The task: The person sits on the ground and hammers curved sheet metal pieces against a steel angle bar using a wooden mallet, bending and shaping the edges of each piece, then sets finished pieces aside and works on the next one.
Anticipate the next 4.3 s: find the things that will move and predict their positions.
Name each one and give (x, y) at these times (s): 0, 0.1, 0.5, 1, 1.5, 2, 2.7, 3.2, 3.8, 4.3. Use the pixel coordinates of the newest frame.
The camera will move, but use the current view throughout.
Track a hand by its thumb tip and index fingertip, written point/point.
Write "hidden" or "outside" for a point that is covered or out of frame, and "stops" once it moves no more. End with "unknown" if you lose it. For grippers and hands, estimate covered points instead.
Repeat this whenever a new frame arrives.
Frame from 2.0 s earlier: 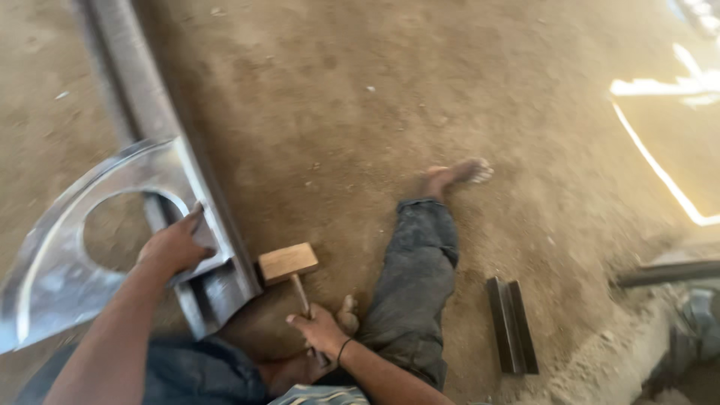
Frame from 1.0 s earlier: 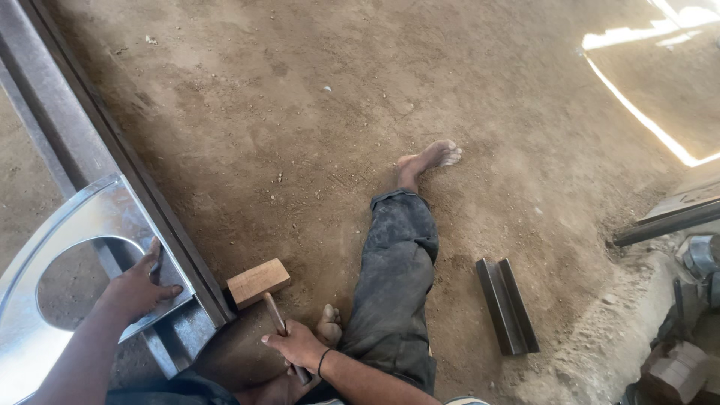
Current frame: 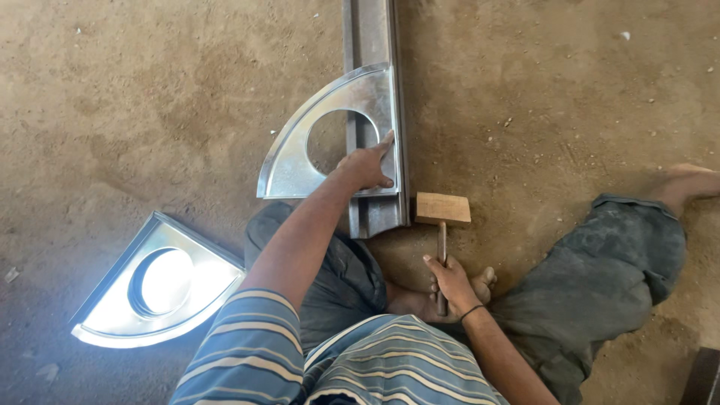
wooden mallet: (442, 225) (443, 225) (460, 207) (434, 203) (510, 173) (527, 185) (484, 154) (470, 121) (446, 115) (543, 113)
right hand: (425, 256)/(431, 264) (432, 253)/(436, 261) (458, 252)/(447, 262) (442, 253)/(439, 270) (487, 230)/(470, 247) (493, 220)/(473, 232) (468, 195)/(453, 215) (466, 176)/(455, 198) (452, 158)/(447, 183) (513, 148)/(479, 167)

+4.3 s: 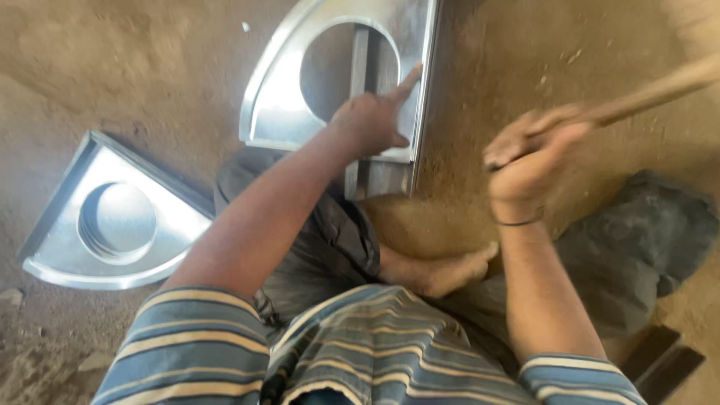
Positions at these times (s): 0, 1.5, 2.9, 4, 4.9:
wooden mallet: (664, 84) outside (501, 46) (555, 135) (490, 153)
quarter-circle sheet metal piece with round hole: (347, 73) (346, 67) (346, 72) (341, 92) (346, 75)
right hand: (593, 128)/(533, 138) (535, 48)/(505, 78) (511, 110)/(482, 135) (501, 192)/(474, 207) (470, 215)/(455, 229)

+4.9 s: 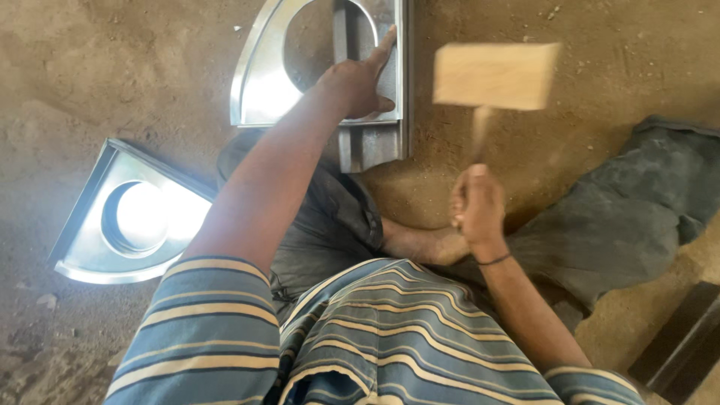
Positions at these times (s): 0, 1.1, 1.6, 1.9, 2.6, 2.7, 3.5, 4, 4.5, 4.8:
wooden mallet: (487, 107) (512, 7) outside outside outside outside (494, 80) (497, 126) (488, 113) (465, 126)
quarter-circle sheet metal piece with round hole: (328, 47) (327, 37) (327, 23) (324, 19) (316, 25) (315, 26) (328, 42) (330, 47) (327, 45) (333, 45)
right hand: (475, 176)/(461, 195) (494, 63)/(471, 93) (500, 12)/(473, 47) outside/(479, 25) (463, 8)/(459, 36) (466, 37)/(460, 61) (476, 153)/(463, 171) (476, 185)/(460, 204) (466, 183)/(453, 203) (452, 183)/(445, 202)

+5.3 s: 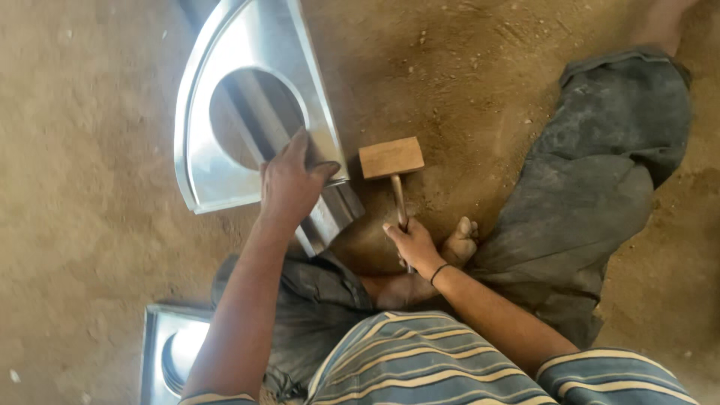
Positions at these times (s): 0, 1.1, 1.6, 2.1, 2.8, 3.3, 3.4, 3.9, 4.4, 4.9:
wooden mallet: (395, 177) (384, 178) (385, 171) (376, 185) (359, 183) (371, 175) stops
quarter-circle sheet metal piece with round hole: (257, 115) (357, 91) stops
quarter-circle sheet metal piece with round hole: (180, 354) (180, 354) (168, 367) (167, 368) (162, 350) (282, 260) (279, 259) (232, 201) (233, 166) (248, 166)
left hand: (334, 166)/(304, 129) (199, 251)/(167, 243) (210, 324)/(191, 345) (204, 316)/(185, 334) (224, 345)/(204, 325) (291, 330)/(299, 303) (294, 333)/(300, 307) (284, 331)/(259, 292) (270, 217)/(264, 201) (288, 213)/(284, 200)
right hand: (387, 225)/(398, 234) (378, 226)/(379, 233) (381, 213)/(384, 214) (363, 211)/(369, 214) (354, 197)/(359, 169) (359, 241)/(366, 232) (357, 242)/(363, 242) (312, 228)/(312, 233) (315, 175)/(332, 176) (323, 184)/(340, 184)

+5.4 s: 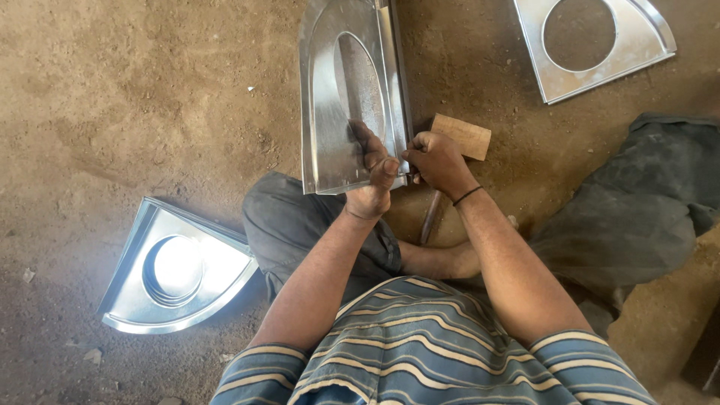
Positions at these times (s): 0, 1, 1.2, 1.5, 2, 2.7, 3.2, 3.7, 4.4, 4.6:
wooden mallet: (456, 152) (521, 157) (606, 202) (604, 136) (638, 155) (491, 162) (448, 123) (427, 85) (425, 80) (414, 78)
quarter-circle sheet metal piece with round hole: (354, 96) (356, 94) (357, 96) (358, 94) (344, 97) (342, 103) (344, 103) (351, 120) (366, 124) (359, 123)
left hand: (395, 162)/(383, 149) (400, 161)/(379, 129) (400, 161)/(371, 122) (401, 160)/(369, 124) (378, 159)/(368, 141) (374, 153)/(365, 140) (390, 159)/(371, 132) (380, 116)/(344, 58) (382, 44)/(371, 34) (370, 61)/(369, 76)
right hand: (403, 152)/(407, 158) (494, 241)/(480, 249) (498, 245)/(484, 246) (536, 238)/(515, 241) (555, 227)/(524, 230) (468, 217)/(460, 230) (429, 187)/(440, 199) (404, 165)/(415, 164) (409, 165)/(420, 163) (401, 168)/(416, 165)

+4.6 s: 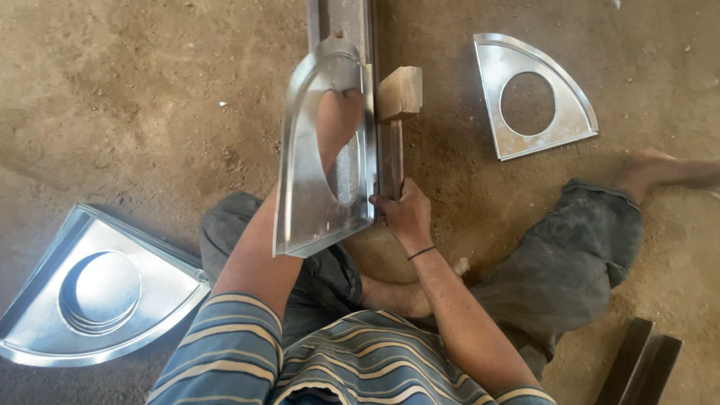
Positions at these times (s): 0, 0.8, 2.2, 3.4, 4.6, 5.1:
wooden mallet: (397, 113) (550, 6) (657, 93) (427, 108) (406, 101) (432, 114)
quarter-circle sheet metal piece with round hole: (334, 146) (351, 141) (352, 165) (334, 172) (336, 142) (336, 145)
left hand: (351, 87)/(348, 102) (353, 99)/(350, 92) (362, 122)/(358, 121) (355, 102)/(352, 118) (332, 184)/(345, 206) (335, 190)/(345, 210)
right hand: (373, 198)/(388, 196) (472, 138)/(470, 145) (490, 174)/(467, 182) (425, 161)/(416, 175) (384, 174)/(395, 186) (423, 186)/(411, 199)

